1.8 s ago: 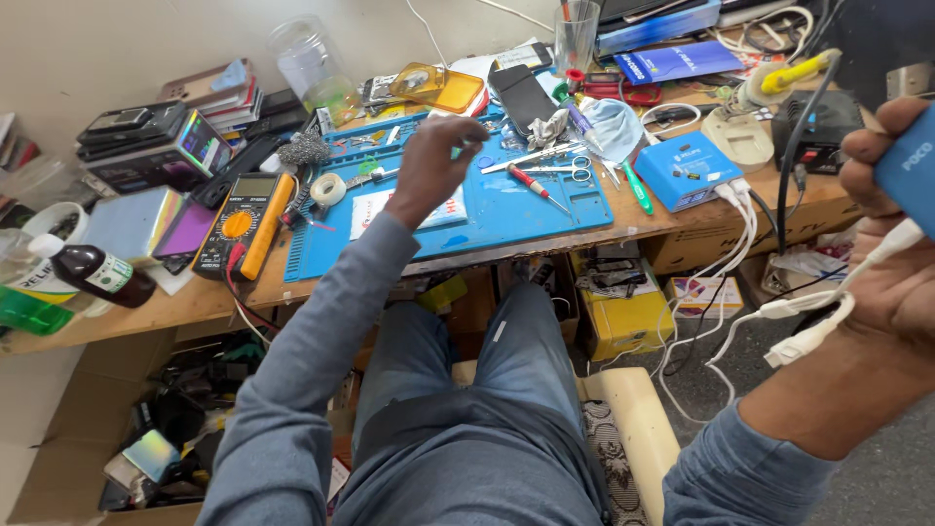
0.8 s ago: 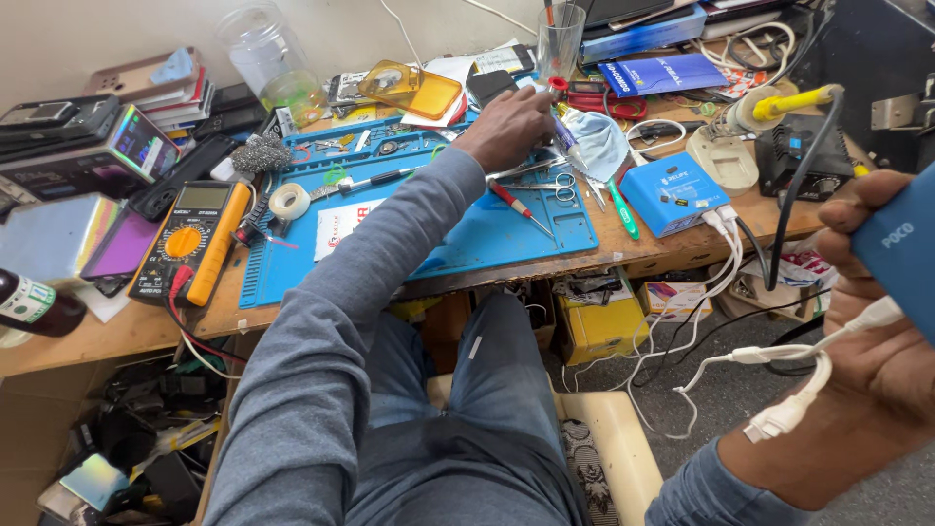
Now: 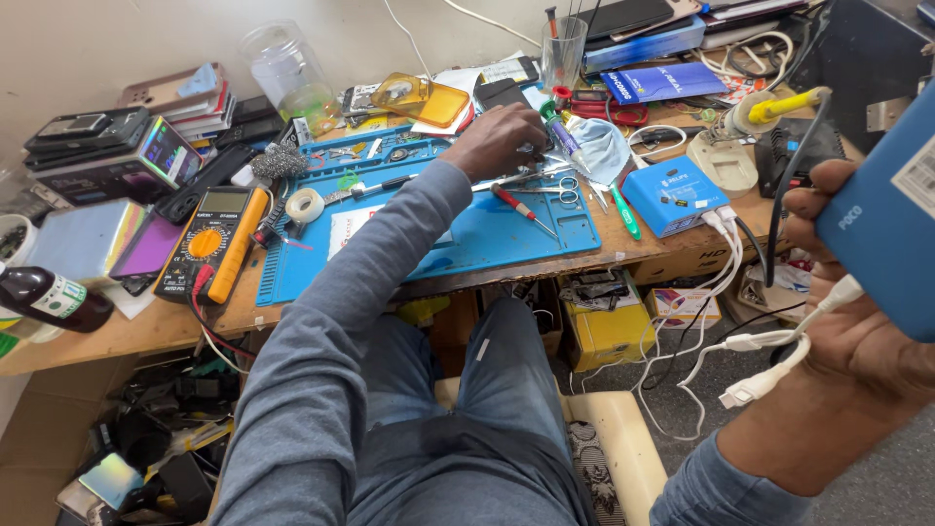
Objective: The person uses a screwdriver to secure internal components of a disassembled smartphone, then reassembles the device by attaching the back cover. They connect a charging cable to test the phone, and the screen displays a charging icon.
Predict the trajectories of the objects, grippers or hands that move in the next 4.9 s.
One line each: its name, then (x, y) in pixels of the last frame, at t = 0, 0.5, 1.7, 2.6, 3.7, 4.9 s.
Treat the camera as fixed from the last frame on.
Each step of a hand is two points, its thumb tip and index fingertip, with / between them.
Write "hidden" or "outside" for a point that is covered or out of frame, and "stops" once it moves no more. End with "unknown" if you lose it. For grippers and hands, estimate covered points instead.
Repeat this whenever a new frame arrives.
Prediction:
blue POCO smartphone: (894, 212) (841, 74) (474, 216) (478, 223) stops
white multi-head charging cable: (782, 339) (724, 318) hidden (545, 308) stops
small circuit board: (529, 150) (535, 151) (497, 260) (649, 336) (661, 347) (665, 352)
left hand: (547, 157)/(553, 147) (546, 175)/(544, 147) (482, 263)/(468, 249) (630, 343)/(629, 322) (630, 348)/(636, 329) (631, 344)/(637, 352)
right hand: outside/(864, 185) (823, 249)/(808, 129) (483, 271)/(516, 218) (674, 347)/(683, 322) (688, 362)/(695, 335) (694, 361)/(701, 334)

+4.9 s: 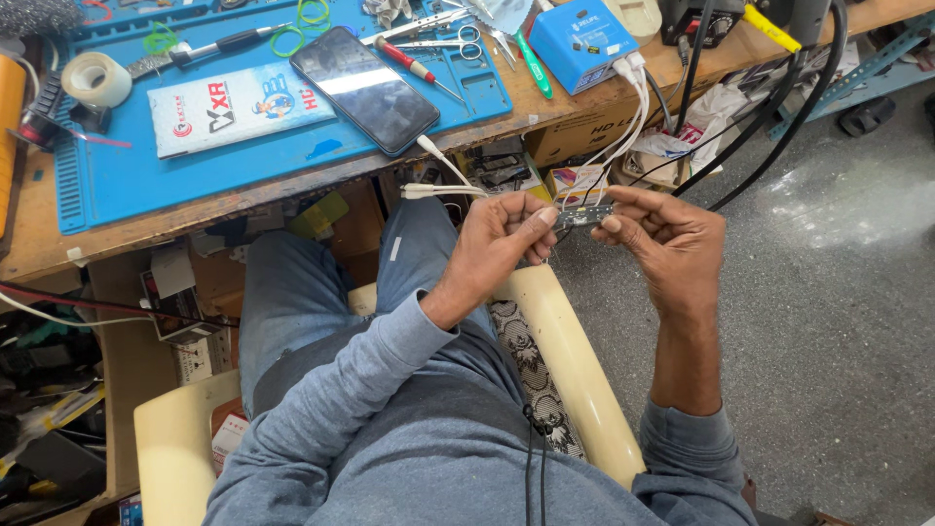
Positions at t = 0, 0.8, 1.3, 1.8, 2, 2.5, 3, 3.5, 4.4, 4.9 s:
blue POCO smartphone: (364, 91) (364, 91) (364, 91) (364, 91) (364, 91) (364, 91) (364, 91) (359, 89) (354, 146) (342, 123)
white multi-head charging cable: (467, 188) (467, 188) (467, 188) (467, 188) (467, 188) (467, 188) (467, 188) (467, 188) (447, 267) (450, 259)
small circuit board: (583, 216) (597, 212) outside hidden hidden hidden hidden hidden hidden hidden
left hand: (551, 213)/(555, 221) (560, 220)/(568, 223) (613, 327)/(622, 306) (607, 336)/(614, 315) (603, 338)/(607, 317) (602, 338)/(605, 318) (601, 352)/(635, 339) (493, 304)/(505, 282) (264, 143)/(361, 90) (252, 108)/(358, 75)
right hand: (610, 220)/(615, 193) (633, 212)/(635, 195) outside (932, 447)/outside (762, 466)/(768, 464) (795, 458)/(800, 454) (696, 213)/(706, 201) (372, 147)/(398, 28) (398, 219)/(435, 126) (438, 189)/(469, 124)

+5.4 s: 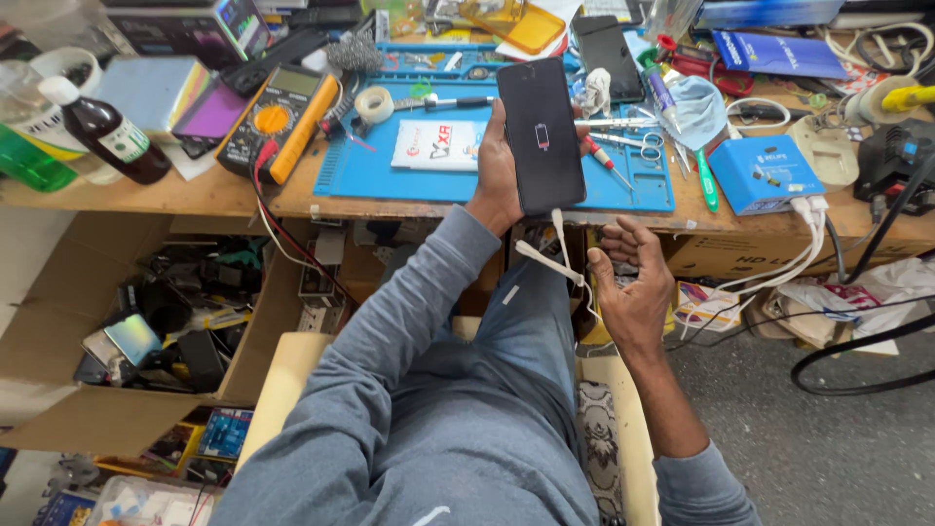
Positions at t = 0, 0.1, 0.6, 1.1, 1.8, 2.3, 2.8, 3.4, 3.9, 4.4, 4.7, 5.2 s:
blue POCO smartphone: (541, 136) (546, 141) (547, 147) (543, 152) (541, 182) (531, 142) (559, 125) (602, 193) (598, 199) (589, 217) (566, 226) (564, 231)
white multi-head charging cable: (573, 276) (565, 281) (560, 286) (565, 293) (545, 317) (550, 291) (543, 262) (569, 318) (566, 322) (574, 330) (560, 336) (559, 339)
left hand: (494, 96)/(564, 88) (499, 98)/(574, 97) (504, 109)/(575, 108) (493, 117)/(568, 116) (492, 175)/(575, 167) (485, 136)/(565, 130) (518, 113)/(595, 120) (599, 222)/(609, 214) (584, 256)/(580, 244) (587, 209)/(588, 186) (583, 177)/(584, 162) (604, 176)/(597, 172)
right hand: (592, 250)/(622, 216) (590, 250)/(619, 217) (574, 257)/(604, 219) (581, 255)/(575, 249) (568, 266)/(548, 277) (594, 256)/(585, 248) (568, 270)/(573, 260) (588, 268)/(588, 254) (596, 269)/(597, 257) (580, 276)/(583, 257) (564, 281)/(569, 266) (557, 286)/(561, 273)

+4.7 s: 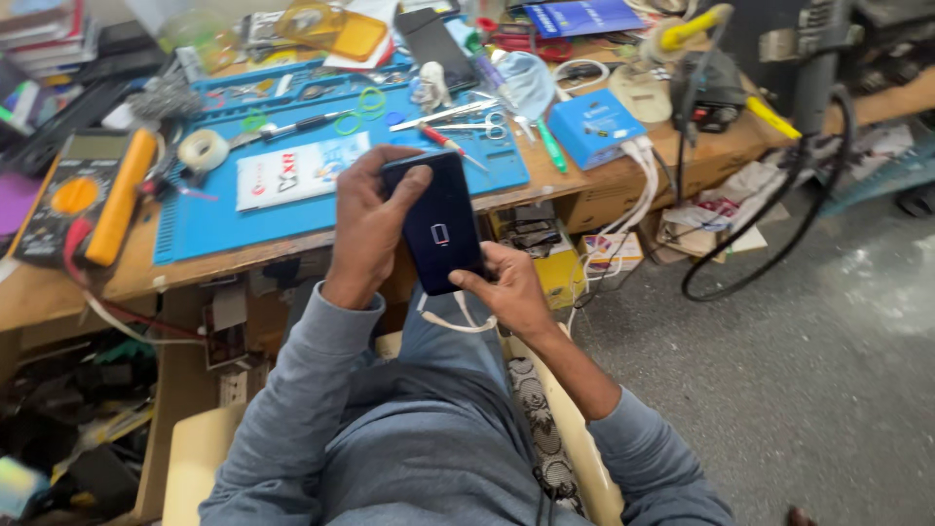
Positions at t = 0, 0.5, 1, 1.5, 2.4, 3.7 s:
blue POCO smartphone: (435, 224) (433, 230) (435, 226) (445, 216) (413, 162) (419, 148)
white multi-head charging cable: (475, 327) (478, 329) (478, 328) (476, 338) (470, 294) (476, 280)
left hand: (428, 174)/(427, 159) (443, 169)/(438, 167) (411, 164)/(420, 155) (391, 194)/(478, 194) (351, 145)/(441, 135) (359, 130)/(445, 117)
right hand: (453, 277)/(454, 261) (446, 284)/(449, 269) (450, 278)/(449, 263) (461, 274)/(457, 257) (478, 248)/(467, 240) (473, 249)/(464, 240)

